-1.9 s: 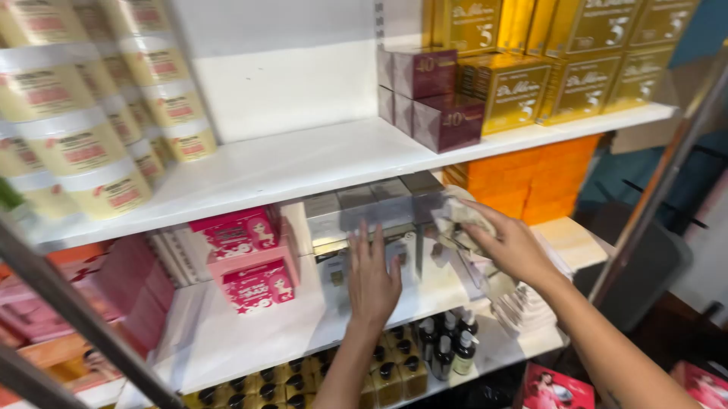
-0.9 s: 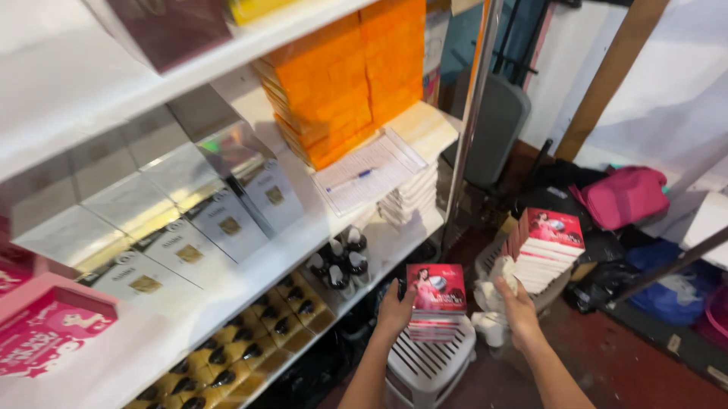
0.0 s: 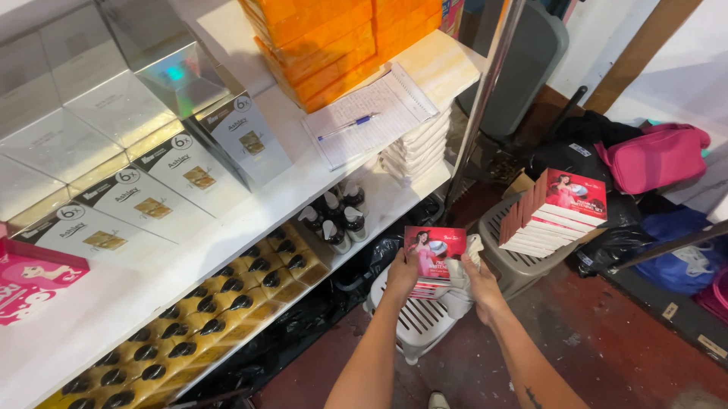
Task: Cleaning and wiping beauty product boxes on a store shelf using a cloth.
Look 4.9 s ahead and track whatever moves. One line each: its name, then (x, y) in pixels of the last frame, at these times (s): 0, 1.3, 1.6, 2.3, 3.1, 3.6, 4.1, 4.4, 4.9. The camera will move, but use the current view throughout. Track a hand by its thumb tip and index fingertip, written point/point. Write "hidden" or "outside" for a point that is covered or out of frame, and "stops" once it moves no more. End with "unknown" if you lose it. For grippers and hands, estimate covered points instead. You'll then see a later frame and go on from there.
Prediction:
beige cleaning cloth: (463, 278) (238, 308) (210, 313) (164, 333) (118, 351) (275, 318) (232, 282) (100, 358) (220, 297)
red whitening set box: (435, 253) (266, 333) outside outside (136, 381) outside outside (91, 386) outside
left hand: (414, 250)/(410, 246) (229, 326)/(253, 300) (163, 365)/(198, 337) (145, 354)/(187, 332) (134, 360)/(170, 331) (82, 358)/(147, 331) (71, 349)/(138, 321) (100, 353)/(149, 319) (74, 362)/(136, 330)
right hand: (465, 256)/(465, 253) (211, 371)/(204, 321) (200, 339)/(196, 307) (135, 369)/(137, 322) (94, 398)/(85, 354) (244, 280)/(238, 284) (203, 267)/(220, 257) outside/(59, 365) (155, 265)/(190, 251)

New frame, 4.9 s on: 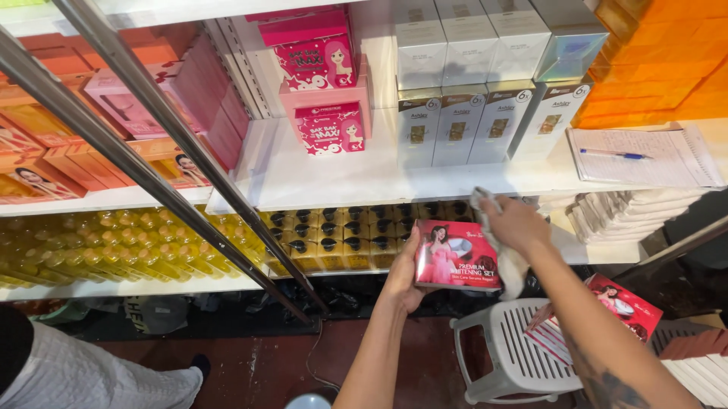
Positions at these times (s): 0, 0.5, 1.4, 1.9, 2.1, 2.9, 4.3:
beige cleaning cloth: (504, 250) (438, 228) (433, 235) (498, 234) (436, 229) (459, 203) (507, 234)
red whitening set box: (457, 254) (481, 246) (474, 233) (441, 242) (433, 260) (447, 246) (438, 235)
left hand: (413, 228)/(439, 233) (410, 230)/(434, 230) (412, 231)/(429, 228) (402, 224)/(428, 230) (416, 224)/(440, 228) (428, 236)/(427, 227) (402, 222)/(422, 223)
right hand: (485, 199)/(494, 204) (403, 228)/(417, 204) (412, 253)/(416, 220) (504, 221)/(505, 208) (450, 226)/(448, 205) (467, 187)/(467, 172) (529, 250)/(523, 217)

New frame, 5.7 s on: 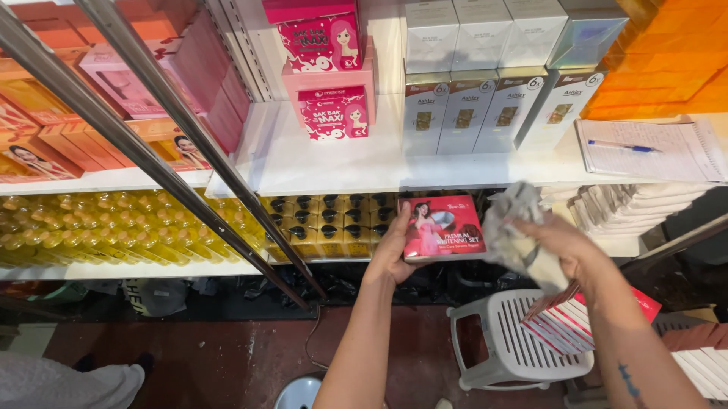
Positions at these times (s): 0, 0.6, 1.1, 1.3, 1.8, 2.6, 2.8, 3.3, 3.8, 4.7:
beige cleaning cloth: (520, 233) (440, 219) (511, 248) (531, 239) (632, 106) outside outside outside outside outside
red whitening set box: (441, 228) (445, 238) (457, 212) (474, 202) (554, 56) outside outside outside outside outside
left hand: (404, 200)/(427, 203) (412, 212)/(431, 215) (413, 186)/(438, 191) (431, 173)/(458, 174) (504, 82)/(484, 59) outside outside outside outside outside
right hand: (512, 220)/(507, 221) (419, 212)/(426, 186) (531, 211)/(501, 214) (528, 210)/(505, 205) (632, 64)/(594, 65) outside outside outside outside outside

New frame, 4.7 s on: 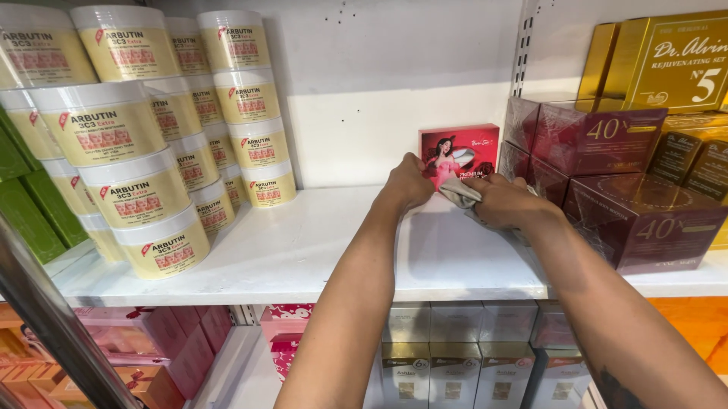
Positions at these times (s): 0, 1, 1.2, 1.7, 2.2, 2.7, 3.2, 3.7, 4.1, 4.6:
beige cleaning cloth: (461, 193) (459, 190) (459, 191) (459, 188) (463, 191) (461, 195) (467, 194) (468, 255) (511, 343) outside
red whitening set box: (458, 156) (461, 152) (460, 152) (460, 150) (463, 150) (462, 154) (481, 159) stops
left hand: (434, 183)/(418, 168) (428, 188)/(429, 165) (427, 186)/(429, 168) (428, 186)/(430, 156) (423, 196)/(427, 155) (420, 203)/(430, 162) (422, 205)/(427, 165) (435, 271)/(427, 225) (444, 360)/(441, 300) outside
right hand: (480, 210)/(463, 181) (470, 204)/(460, 176) (470, 202)/(461, 174) (468, 202)/(459, 170) (468, 202)/(461, 171) (467, 209)/(459, 177) (478, 211)/(466, 177) (474, 274)/(460, 229) (558, 391)/(503, 312) outside

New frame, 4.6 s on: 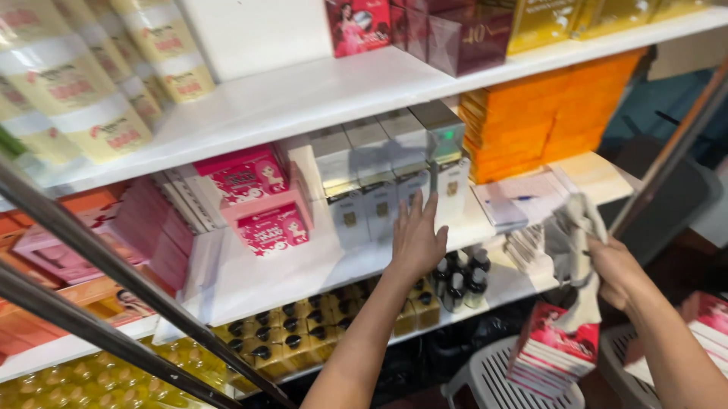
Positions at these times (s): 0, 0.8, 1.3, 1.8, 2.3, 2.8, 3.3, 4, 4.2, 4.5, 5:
beige cleaning cloth: (574, 252) (609, 354) (588, 354) (580, 330) (475, 286) (384, 289) (440, 275) (409, 283) (439, 281) (435, 317) (431, 255)
red whitening set box: (563, 333) (563, 333) (556, 325) (542, 303) (438, 301) (428, 302) (388, 292) (392, 297) (396, 286) (399, 287) (379, 279)
left hand: (445, 229)/(432, 192) (530, 306)/(509, 302) (531, 316)/(528, 320) (515, 299)/(518, 299) (408, 297)/(423, 296) (368, 301)/(384, 299) (354, 290)/(377, 288) (370, 289)/(383, 284) (361, 286)/(386, 284) (365, 285)/(376, 283) (346, 280)/(360, 278)
right hand: (575, 234)/(562, 227) (616, 335)/(611, 341) (594, 333)/(584, 334) (581, 309)/(574, 309) (471, 282)/(470, 278) (372, 294)/(372, 274) (436, 256)/(436, 258) (401, 270)/(405, 256) (425, 260)/(416, 265) (435, 269)/(422, 273) (433, 243)/(423, 240)

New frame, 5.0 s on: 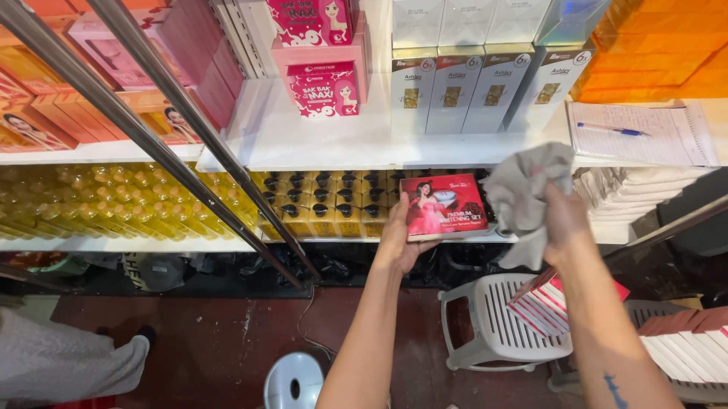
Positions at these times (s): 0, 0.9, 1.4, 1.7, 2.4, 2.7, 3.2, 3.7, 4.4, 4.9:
beige cleaning cloth: (526, 195) (506, 212) (459, 210) (487, 212) (472, 219) (534, 204) (477, 208) (537, 222) (647, 37) outside
red whitening set box: (444, 206) (454, 219) (503, 225) (455, 222) (450, 207) (457, 207) (452, 227) (485, 176) outside outside
left hand: (401, 195)/(417, 197) (414, 202)/(428, 203) (436, 211)/(454, 209) (426, 204)/(448, 208) (426, 203)/(446, 206) (417, 196)/(435, 197) (444, 206)/(453, 202) (444, 164)/(460, 160) outside outside
right hand: (538, 180)/(522, 172) (503, 201)/(505, 198) (432, 220)/(445, 193) (488, 201)/(489, 175) (466, 248)/(466, 211) (530, 201)/(533, 186) (457, 198)/(461, 172) (534, 195)/(519, 190) outside outside

